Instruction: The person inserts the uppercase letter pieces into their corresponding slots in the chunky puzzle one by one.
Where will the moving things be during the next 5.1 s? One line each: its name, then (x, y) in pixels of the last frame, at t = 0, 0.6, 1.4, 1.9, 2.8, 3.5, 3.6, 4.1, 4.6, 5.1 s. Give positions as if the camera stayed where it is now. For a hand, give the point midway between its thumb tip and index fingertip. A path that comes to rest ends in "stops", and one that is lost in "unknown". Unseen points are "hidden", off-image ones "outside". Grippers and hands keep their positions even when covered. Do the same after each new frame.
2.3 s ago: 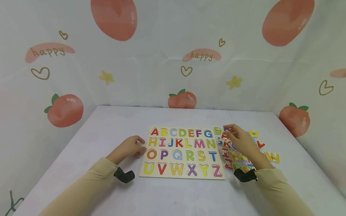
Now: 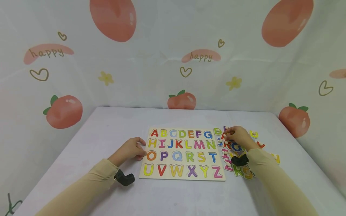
red letter A piece: (224, 136) (224, 135) (188, 124) (161, 132) (153, 133) stops
right hand: (224, 137) (225, 135) (186, 125) (160, 133) (152, 133) (152, 133) (152, 133) (164, 126) (202, 125) (231, 128)

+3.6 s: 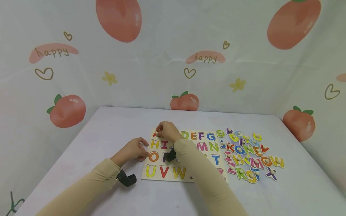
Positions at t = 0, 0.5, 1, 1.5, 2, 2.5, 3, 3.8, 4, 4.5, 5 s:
yellow letter B piece: (235, 138) (235, 138) (235, 138) (235, 138) (235, 138) (234, 137) (232, 134) (193, 134) stops
right hand: (155, 134) (167, 127) (206, 126) (235, 130) (235, 136) (233, 138) (230, 135) (196, 130) (195, 131) (192, 135) (191, 136)

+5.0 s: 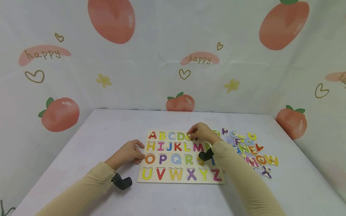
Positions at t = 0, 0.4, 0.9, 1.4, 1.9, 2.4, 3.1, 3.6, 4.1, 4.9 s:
yellow letter B piece: (189, 136) (187, 134) (172, 132) (163, 135) stops
right hand: (187, 137) (185, 135) (171, 134) (164, 136) (161, 135) (159, 136) (159, 136) (170, 128) (204, 121) (234, 129)

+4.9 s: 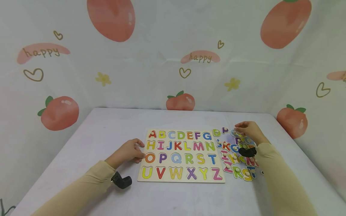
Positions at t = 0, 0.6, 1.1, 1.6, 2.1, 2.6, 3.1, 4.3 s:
light blue letter C piece: (234, 133) (234, 132) (233, 130) (206, 121) (179, 128) (172, 134) stops
right hand: (235, 128) (233, 133) (232, 131) (205, 121) (177, 128) (171, 134) (168, 135) (211, 132)

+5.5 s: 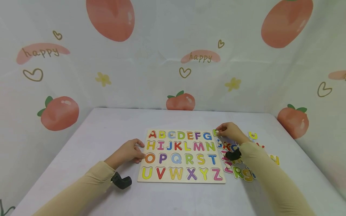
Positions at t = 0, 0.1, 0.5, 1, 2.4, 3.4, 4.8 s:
green letter D piece: (216, 133) (216, 133) (210, 125) (185, 130) (181, 135) stops
right hand: (216, 133) (216, 133) (209, 126) (184, 130) (185, 130) (237, 133) (252, 150)

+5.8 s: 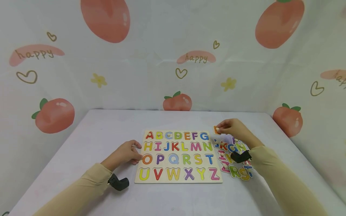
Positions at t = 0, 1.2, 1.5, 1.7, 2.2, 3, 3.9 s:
orange letter E piece: (217, 130) (187, 135) stops
right hand: (216, 131) (185, 136) (185, 136) (186, 135) (210, 126) (232, 132) (234, 141)

